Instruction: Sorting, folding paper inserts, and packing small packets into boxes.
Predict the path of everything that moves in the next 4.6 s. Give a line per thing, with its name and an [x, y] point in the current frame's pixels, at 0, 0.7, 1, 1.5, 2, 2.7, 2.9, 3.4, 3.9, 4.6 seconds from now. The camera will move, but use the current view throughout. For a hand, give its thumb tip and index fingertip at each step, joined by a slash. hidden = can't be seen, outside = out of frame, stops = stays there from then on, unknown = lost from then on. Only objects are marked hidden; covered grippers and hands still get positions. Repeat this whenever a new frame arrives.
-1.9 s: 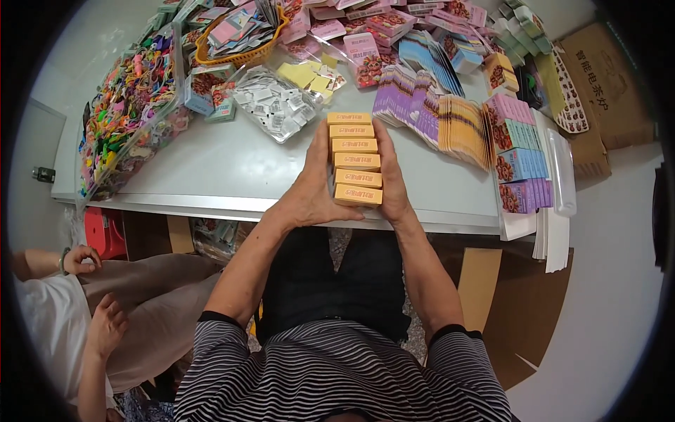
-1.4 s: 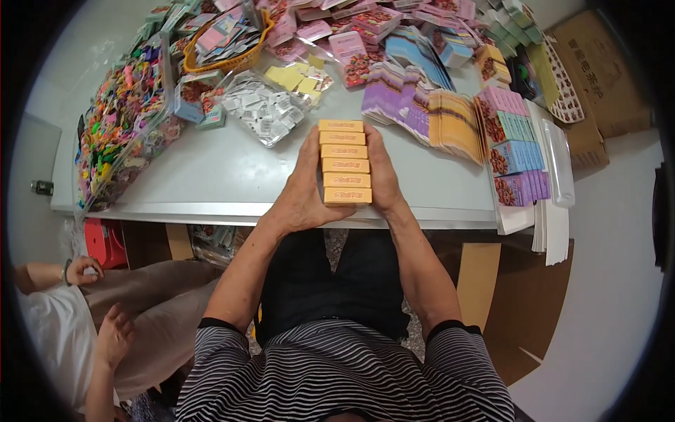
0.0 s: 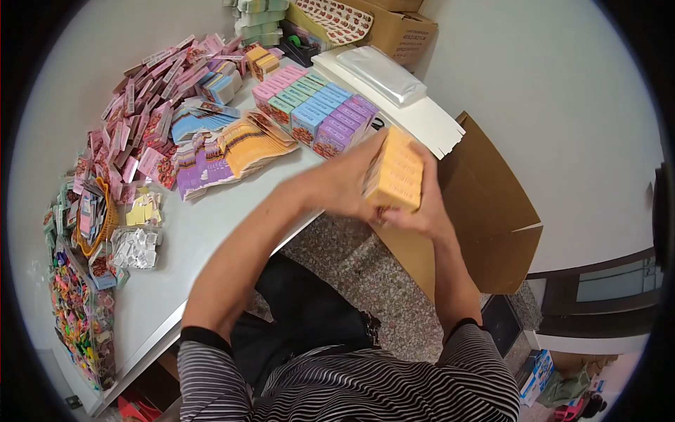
stack of small yellow boxes: [395, 171] [375, 143] [373, 139] [367, 138] [374, 138] [370, 140] [371, 142] [372, 143] [375, 134] [370, 138]
left hand: [382, 216]/[399, 141] [389, 137]/[378, 106] [379, 129]/[372, 104] [324, 83]/[300, 53] [325, 90]/[298, 66] [322, 89]/[294, 65] [374, 113]/[367, 77] [384, 141]/[374, 105] [384, 139]/[373, 100] [368, 134]/[350, 98]
right hand: [388, 216]/[409, 142] [362, 170]/[393, 122] [359, 168]/[390, 119] [360, 168]/[388, 120] [364, 164]/[395, 119] [358, 170]/[389, 124] [359, 176]/[386, 128] [391, 115]/[386, 113] [378, 103]/[365, 100] [372, 84]/[364, 83]

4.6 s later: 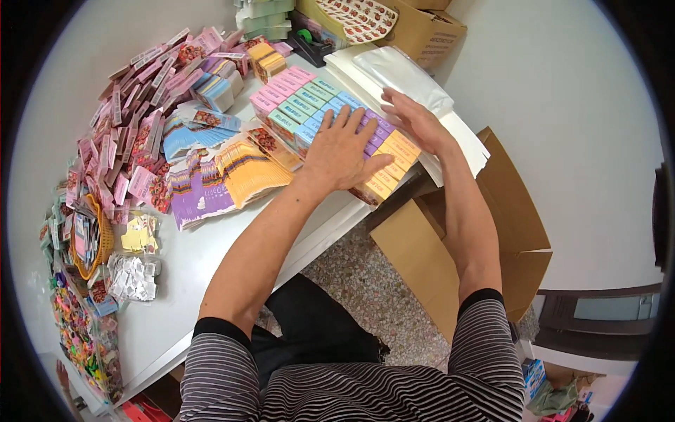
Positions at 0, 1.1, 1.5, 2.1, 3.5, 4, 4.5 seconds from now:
left hand: [388, 161]/[369, 114] [383, 158]/[361, 115] [381, 158]/[360, 115] [388, 159]/[367, 116] [271, 220]/[248, 182] [166, 287]/[126, 280] [143, 289]/[151, 296]
right hand: [394, 98]/[384, 94] [398, 102]/[413, 85] [408, 98]/[411, 102] [431, 80]/[439, 80] [346, 230]/[351, 200] [245, 247]/[229, 229] [217, 245]/[215, 238]

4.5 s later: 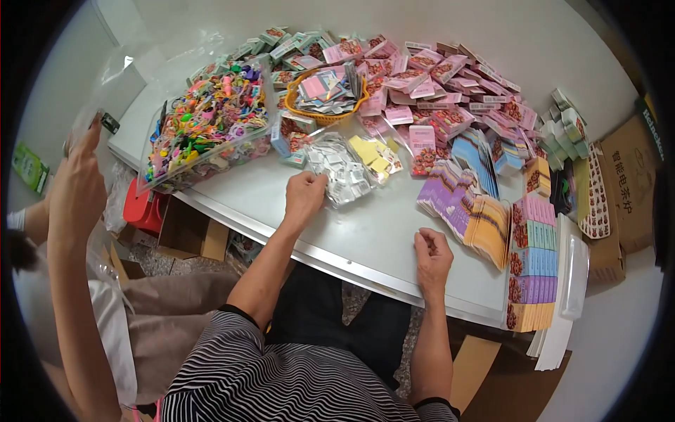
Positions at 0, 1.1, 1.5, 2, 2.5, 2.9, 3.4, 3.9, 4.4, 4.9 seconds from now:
stack of small yellow boxes: [530, 316] [530, 316] [530, 316] [530, 316] [530, 316] [530, 316] [506, 322] [503, 328] [468, 381] [405, 408]
display tray of pastel boxes: [535, 263] [535, 263] [535, 263] [535, 263] [535, 263] [533, 268] [530, 275] [531, 283] [523, 321] [459, 343]
clear container of silver and yellow packets: [351, 166] [366, 142] [319, 75] [327, 78] stops
left hand: [325, 177]/[320, 188] [324, 154]/[327, 159] [303, 86]/[305, 90] [293, 93]/[291, 95] [449, 323]/[453, 312] [507, 305]/[493, 298] [519, 299]/[508, 285] [520, 297]/[520, 284] [478, 344]/[490, 301] [403, 384]/[412, 332]
right hand: [418, 237]/[420, 231] [419, 234]/[418, 232] [416, 234]/[415, 232] [424, 246]/[427, 242] [556, 345]/[557, 341] [552, 331]/[546, 320] [538, 331]/[519, 314] [537, 322]/[528, 304] [521, 373]/[520, 343] [456, 392]/[463, 354]

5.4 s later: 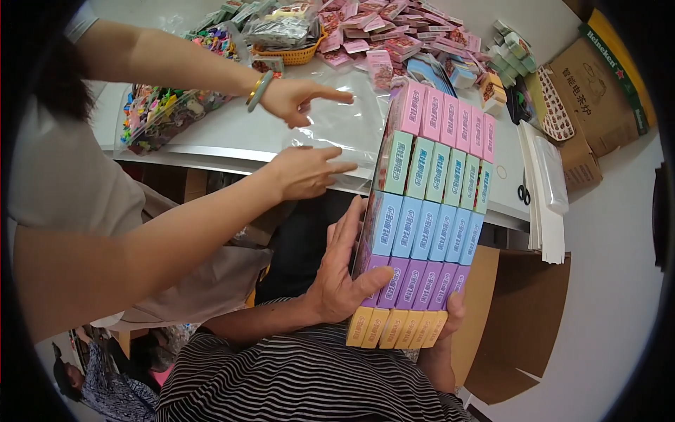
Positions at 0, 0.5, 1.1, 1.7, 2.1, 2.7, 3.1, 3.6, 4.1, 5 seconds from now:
stack of small yellow boxes: [397, 328] [351, 346] [335, 324] [336, 307] [326, 293] [330, 288] [343, 298] [324, 299] stops
display tray of pastel boxes: [426, 223] [372, 232] [337, 230] [340, 219] [334, 214] [339, 192] [336, 199] [326, 190] [315, 198] [316, 203]
left hand: [385, 273]/[360, 205] [330, 302]/[305, 218] [304, 272]/[290, 224] [305, 246]/[307, 217] [288, 236]/[296, 230] [282, 242]/[294, 232] [283, 196]/[280, 175] [274, 168]/[278, 152] [268, 192]/[271, 186] [307, 229]/[304, 211]
right hand: [457, 295]/[443, 253] [411, 312]/[407, 251] unknown

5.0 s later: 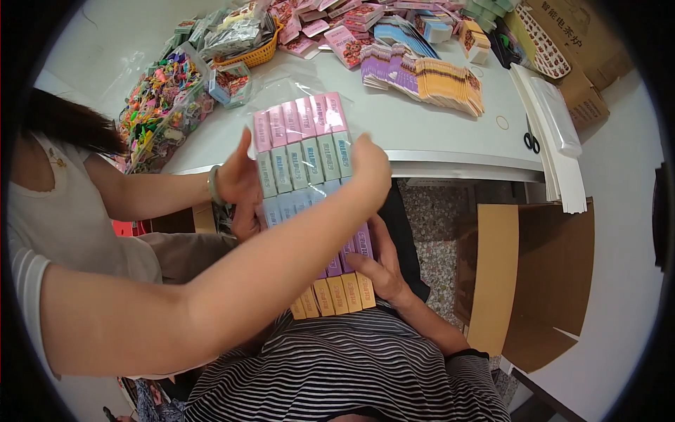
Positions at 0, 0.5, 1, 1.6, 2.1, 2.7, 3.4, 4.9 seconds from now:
stack of small yellow boxes: [335, 295] [346, 296] [311, 266] [344, 276] [351, 279] [345, 276] [336, 266] outside
display tray of pastel boxes: [309, 198] [315, 206] [335, 193] [338, 197] [355, 203] [359, 199] [326, 189] [254, 11]
clear plastic bag: [299, 137] [299, 137] [345, 164] [338, 164] [344, 172] [346, 184] [311, 197] [273, 4]
left hand: [310, 224]/[304, 206] [391, 245]/[383, 225] [361, 185]/[378, 166] [300, 221]/[299, 217] [305, 256]/[304, 252] [295, 298]/[290, 295] [286, 321]/[280, 317] outside
right hand: [351, 258]/[358, 208] [371, 245]/[364, 217] [383, 211]/[387, 182] [384, 213]/[389, 195] [395, 242]/[394, 233] [382, 290]/[379, 284] [392, 286]/[391, 286] outside

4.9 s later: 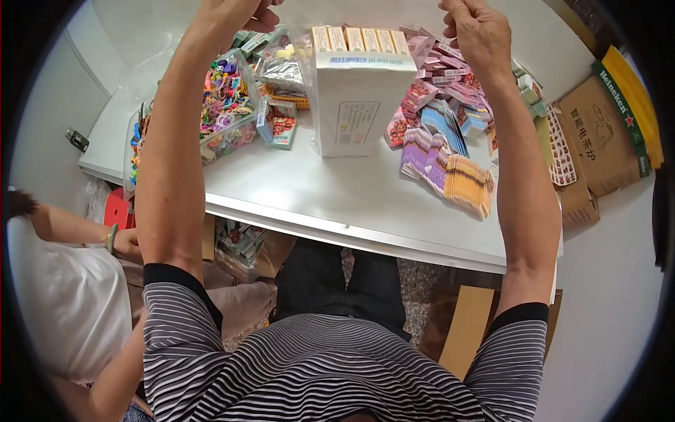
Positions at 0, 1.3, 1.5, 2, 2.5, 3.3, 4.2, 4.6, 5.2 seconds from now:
stack of small yellow boxes: [360, 41] [376, 42] [368, 42] [370, 39] [369, 37] [323, 55] [285, 92] stops
display tray of pastel boxes: [356, 100] [367, 105] [360, 105] [369, 106] [368, 109] [333, 92] [297, 154] stops
clear plastic bag: [356, 74] [366, 74] [359, 73] [368, 73] [367, 71] [337, 70] [301, 113] stops
left hand: outside/[269, 0] [337, 35]/[328, 8] [326, 27]/[311, 6] [387, 108]/[383, 66] [400, 95]/[386, 51] [402, 121]/[395, 79] [338, 231]/[336, 221] [336, 236]/[333, 225] [324, 227]/[320, 218]
right hand: outside/[442, 12] outside outside outside [399, 1]/outside [393, 54]/[392, 47] [398, 204]/[402, 194] [401, 203]/[400, 198] [401, 206]/[399, 203]

